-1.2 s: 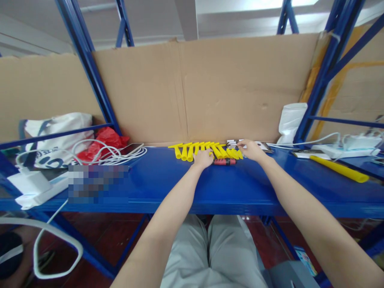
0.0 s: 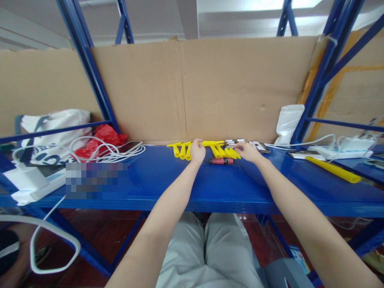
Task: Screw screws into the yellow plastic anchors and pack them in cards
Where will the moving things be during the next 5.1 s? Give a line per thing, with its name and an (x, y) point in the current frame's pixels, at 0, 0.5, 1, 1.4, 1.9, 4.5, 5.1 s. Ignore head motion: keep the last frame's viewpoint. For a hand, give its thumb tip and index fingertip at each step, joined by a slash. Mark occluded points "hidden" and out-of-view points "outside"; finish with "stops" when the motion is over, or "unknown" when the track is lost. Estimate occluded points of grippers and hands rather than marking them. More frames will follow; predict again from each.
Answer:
yellow plastic scraper handle: (209, 143) (226, 139) (227, 147) (221, 146) (215, 150) (205, 158) (205, 157)
metal scraper blade: hidden hidden hidden hidden hidden (251, 150) (226, 150)
left hand: (201, 144)/(203, 140) (206, 138)/(209, 136) (223, 151)/(222, 149) (220, 152)/(219, 148) (215, 149)/(214, 149) (215, 153)/(213, 152) (216, 153)/(213, 152)
right hand: (236, 149)/(232, 148) (241, 139)/(242, 131) (240, 135)/(240, 134) (232, 139)/(230, 136) (223, 146)/(219, 144) (248, 145)/(251, 149) (233, 151)/(232, 154)

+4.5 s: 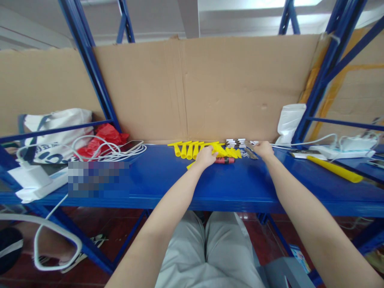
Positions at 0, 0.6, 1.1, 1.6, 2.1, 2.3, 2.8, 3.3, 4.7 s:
metal scraper blade: (252, 150) (227, 149) (228, 149) (228, 146) (227, 146) (226, 146) (227, 147) stops
left hand: (216, 153)/(214, 151) (216, 153)/(214, 151) (217, 152)/(216, 149) (219, 153)/(217, 149) (221, 153)/(220, 147) (220, 153)/(223, 143) (220, 154)/(225, 149) stops
right hand: (249, 145)/(252, 149) (234, 151)/(233, 153) (232, 154)/(232, 156) (232, 152)/(233, 154) (229, 152)/(231, 153) (229, 151)/(230, 153) (227, 155)/(230, 155) stops

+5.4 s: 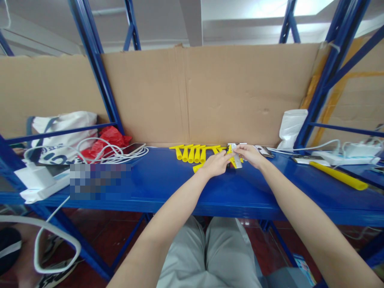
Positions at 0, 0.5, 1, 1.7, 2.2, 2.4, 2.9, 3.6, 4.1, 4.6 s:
yellow plastic scraper handle: (214, 162) (214, 161) (213, 161) (212, 158) (208, 158) (207, 160) (204, 158) (204, 158) (208, 158) (209, 159)
metal scraper blade: (236, 156) (235, 156) (235, 155) (234, 152) (234, 151) (235, 149) (228, 154) (228, 153) stops
left hand: (228, 161)/(235, 154) (227, 161)/(235, 156) (224, 160)/(233, 154) (223, 158)/(229, 151) (220, 156)/(226, 150) (220, 159)/(224, 152) (219, 155)/(220, 150) (219, 151)/(220, 148) (223, 158)/(223, 145) (221, 157)/(226, 148)
right hand: (231, 150)/(235, 152) (233, 151)/(235, 150) (236, 152)/(235, 150) (231, 150)/(234, 150) (232, 149)/(236, 149) (234, 148)/(236, 147) (231, 157)/(236, 156) (230, 159)/(235, 163) (228, 153)/(231, 155) (224, 154)/(231, 156)

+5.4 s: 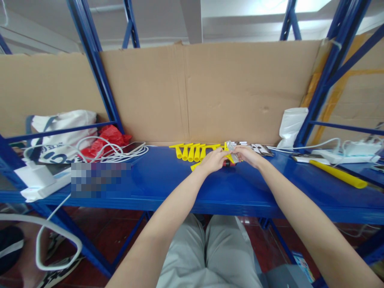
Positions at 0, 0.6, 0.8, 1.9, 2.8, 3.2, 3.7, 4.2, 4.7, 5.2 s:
small yellow clamp plate: hidden hidden hidden (240, 156) (240, 156) (241, 157) (242, 155) (250, 148) (238, 148) (234, 150)
right hand: (229, 151)/(233, 153) (230, 148)/(235, 152) (231, 146)/(233, 151) (239, 160)/(242, 161) (239, 160)/(239, 160) (243, 159)/(243, 159) (247, 158)/(246, 156) (253, 141)/(252, 143) (239, 147)/(236, 147) (231, 146)/(231, 148)

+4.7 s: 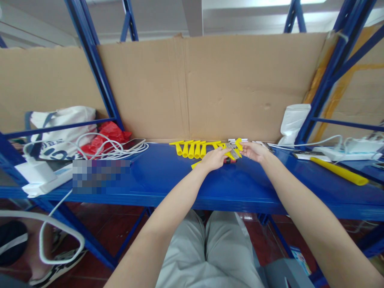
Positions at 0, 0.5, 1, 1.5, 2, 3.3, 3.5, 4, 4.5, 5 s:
small yellow clamp plate: (239, 145) (235, 147) (231, 152) (232, 153) (232, 153) (232, 154) (232, 154) (233, 155) stops
small silver screw: hidden hidden hidden hidden hidden (248, 156) (248, 157) (238, 147) (233, 148) (232, 150)
left hand: (225, 156)/(231, 149) (226, 156)/(227, 146) (225, 156)/(226, 148) (225, 157)/(227, 152) (225, 156)/(228, 151) (225, 157)/(229, 155) (225, 158)/(228, 155) (227, 159)/(231, 156) stops
right hand: (239, 144)/(237, 144) (232, 143)/(231, 145) (228, 146)/(229, 149) (229, 148)/(232, 147) unknown

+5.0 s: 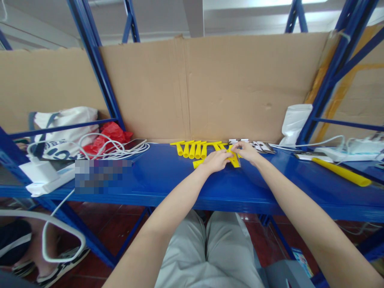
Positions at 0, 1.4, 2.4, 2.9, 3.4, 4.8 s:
yellow plastic scraper handle: (215, 161) (214, 159) (213, 160) (213, 160) (213, 160) (207, 150)
small yellow clamp plate: (235, 158) (232, 154) (231, 154) (232, 154) (231, 153) (211, 130)
left hand: (229, 160)/(233, 157) (224, 158)/(229, 147) (224, 158)/(229, 149) (224, 158)/(229, 149) (224, 158)/(229, 149) (215, 140)/(215, 140)
right hand: (232, 149)/(232, 150) (230, 149)/(229, 152) (254, 157)/(252, 160) (252, 161)/(250, 163) (252, 162)/(252, 162) (249, 154)/(245, 157)

